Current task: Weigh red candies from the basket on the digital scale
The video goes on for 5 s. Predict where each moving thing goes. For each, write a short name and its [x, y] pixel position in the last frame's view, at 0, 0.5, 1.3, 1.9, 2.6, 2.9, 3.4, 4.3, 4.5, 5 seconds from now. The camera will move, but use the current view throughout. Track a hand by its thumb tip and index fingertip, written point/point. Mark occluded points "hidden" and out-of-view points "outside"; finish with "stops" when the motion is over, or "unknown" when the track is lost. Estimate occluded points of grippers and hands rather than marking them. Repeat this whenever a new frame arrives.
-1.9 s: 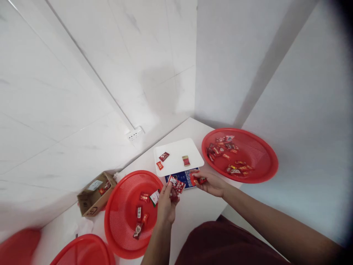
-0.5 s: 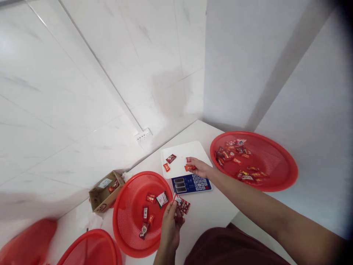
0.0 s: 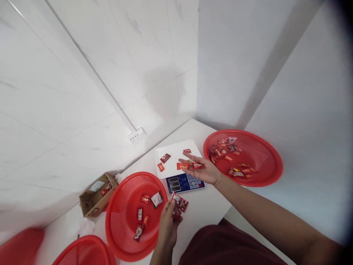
bunch of dark red and white candy packets: [180, 204] [180, 206] [180, 208] [188, 207] [184, 215] [188, 218] [191, 220] [193, 220] [191, 218] [191, 214]
small orange-red candy: [183, 166] [181, 168] [170, 150] stops
small dark red candy: [198, 166] [197, 167] [180, 170] stops
left hand: [174, 200]/[175, 204] [175, 201]/[175, 205] [175, 204]/[175, 208] [184, 206]/[183, 205] [187, 218]/[177, 202] [192, 220]/[181, 204] [192, 217]/[191, 218] [190, 215]/[191, 226] [189, 212]/[193, 223] [188, 209]/[192, 221]
right hand: [192, 157]/[184, 154] [192, 155]/[182, 154] [187, 171]/[187, 174] [188, 204]/[191, 209] [186, 212]/[183, 212] [188, 214]/[188, 214] [188, 213]/[191, 216] [188, 208]/[192, 214] [187, 205]/[191, 212] [187, 203]/[191, 211]

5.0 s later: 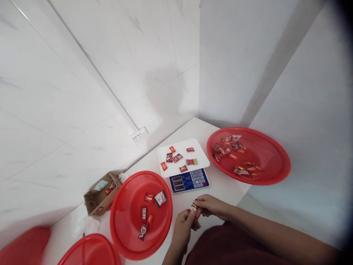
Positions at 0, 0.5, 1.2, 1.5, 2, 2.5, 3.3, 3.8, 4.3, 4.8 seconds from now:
bunch of dark red and white candy packets: [196, 213] [194, 179] [183, 160] stops
red candy with gold ends: [191, 162] [191, 162] [191, 162] [190, 162] [192, 182] [196, 217] [186, 213] [189, 209] [188, 226] [186, 230]
small red candy: [190, 149] [190, 149] [190, 149] [191, 157] [192, 175] [195, 204] [191, 201] [189, 200] [188, 216] [184, 220]
red candy packet with gold emblem: hidden hidden hidden hidden hidden hidden hidden [230, 156] [199, 160] [189, 162]
left hand: [193, 208]/[198, 219] [184, 200]/[187, 209] [181, 203]/[183, 211] [182, 204]/[184, 210] [184, 204]/[186, 210] [194, 196]/[194, 193] [186, 193]/[185, 196] [190, 190]/[188, 192] [186, 203]/[185, 204] [185, 205]/[183, 208]
right hand: [192, 201]/[196, 210] [194, 175]/[195, 180] [191, 162]/[188, 154] [192, 164]/[186, 153] unknown

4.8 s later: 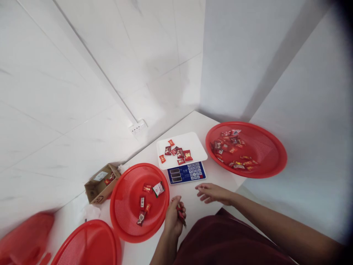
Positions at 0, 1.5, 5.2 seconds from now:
left hand: [181, 195]/[179, 198] [182, 180]/[175, 170] unknown
right hand: [196, 187]/[195, 188] [225, 156]/[225, 155] [217, 158]/[215, 156]

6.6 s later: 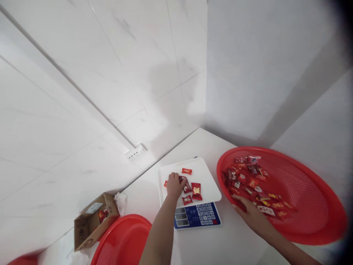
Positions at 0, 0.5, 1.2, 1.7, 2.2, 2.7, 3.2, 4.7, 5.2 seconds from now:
red plastic basket: [280, 194] [281, 196] [280, 198] [277, 194] [278, 194] [280, 196] [277, 195] [273, 190] [273, 190]
dark red candy packet with white print: hidden [161, 181] [129, 240] stops
red candy packet with gold emblem: [196, 191] [196, 191] [196, 191] [197, 185] [172, 172] hidden hidden hidden hidden
left hand: [184, 179]/[181, 178] [162, 181]/[162, 186] [178, 207]/[165, 190] [202, 189]/[193, 177] [174, 176]/[174, 177] [149, 252]/[138, 236] [195, 192]/[189, 174] unknown
right hand: [234, 204]/[232, 197] [234, 205]/[232, 198] [233, 204]/[232, 198] [234, 205]/[232, 196] [235, 205]/[232, 197] [235, 207]/[232, 197] [235, 207]/[232, 197] [251, 161]/[256, 157] [244, 190]/[238, 181]

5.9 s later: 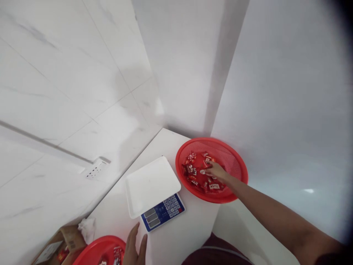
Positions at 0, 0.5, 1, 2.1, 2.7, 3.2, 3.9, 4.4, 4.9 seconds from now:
red candy packet with round white logo: hidden outside outside outside outside outside [147, 229] [144, 213] [144, 213]
red candy packet with printed label: [205, 172] [177, 237] outside [204, 251] [201, 260] [208, 252] [152, 229] [143, 195] [143, 195]
small orange-red candy: hidden hidden hidden hidden hidden hidden [157, 227] [149, 184] [149, 184]
left hand: [143, 235]/[139, 225] [173, 239]/[169, 216] outside [170, 240]/[185, 233] [191, 251]/[194, 242] [196, 238]/[201, 230] [154, 214]/[153, 212] [134, 208]/[139, 205] [131, 224]/[143, 218]
right hand: [205, 171]/[202, 163] [178, 237]/[173, 223] outside [196, 228]/[189, 210] [196, 252]/[183, 227] [206, 258]/[187, 234] [189, 229]/[180, 205] [208, 191]/[205, 179] [184, 214]/[179, 200]

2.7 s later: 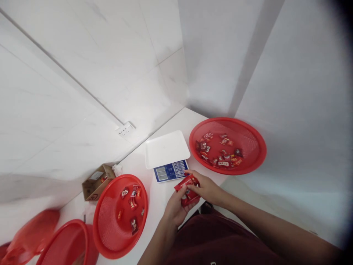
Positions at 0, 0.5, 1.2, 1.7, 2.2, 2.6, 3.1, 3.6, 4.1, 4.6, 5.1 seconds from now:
red candy packet with round white logo: [186, 196] [170, 178] [156, 162] [156, 153] stops
red candy packet with printed label: [190, 184] [196, 181] [160, 167] [157, 147] stops
small orange-red candy: hidden hidden [164, 163] [162, 137] stops
bunch of red and gold candies: hidden hidden hidden hidden hidden hidden hidden [214, 160] [195, 168] [181, 177] [179, 179]
left hand: [185, 184]/[190, 183] [192, 179]/[197, 176] [164, 163]/[163, 162] [150, 157]/[153, 157] [146, 168]/[155, 168] [152, 167]/[160, 167] [152, 174]/[160, 174] [166, 181]/[170, 181] [184, 179]/[182, 169] [171, 168]/[175, 169] [168, 168]/[173, 170]
right hand: [188, 185]/[183, 171] [196, 190]/[184, 174] [188, 178]/[185, 161] [215, 161]/[215, 153] [188, 173]/[186, 163] [186, 166]/[184, 155] [204, 156]/[202, 150] [214, 159]/[212, 158] [191, 170]/[191, 168] [181, 180]/[175, 172] [177, 182]/[176, 177]

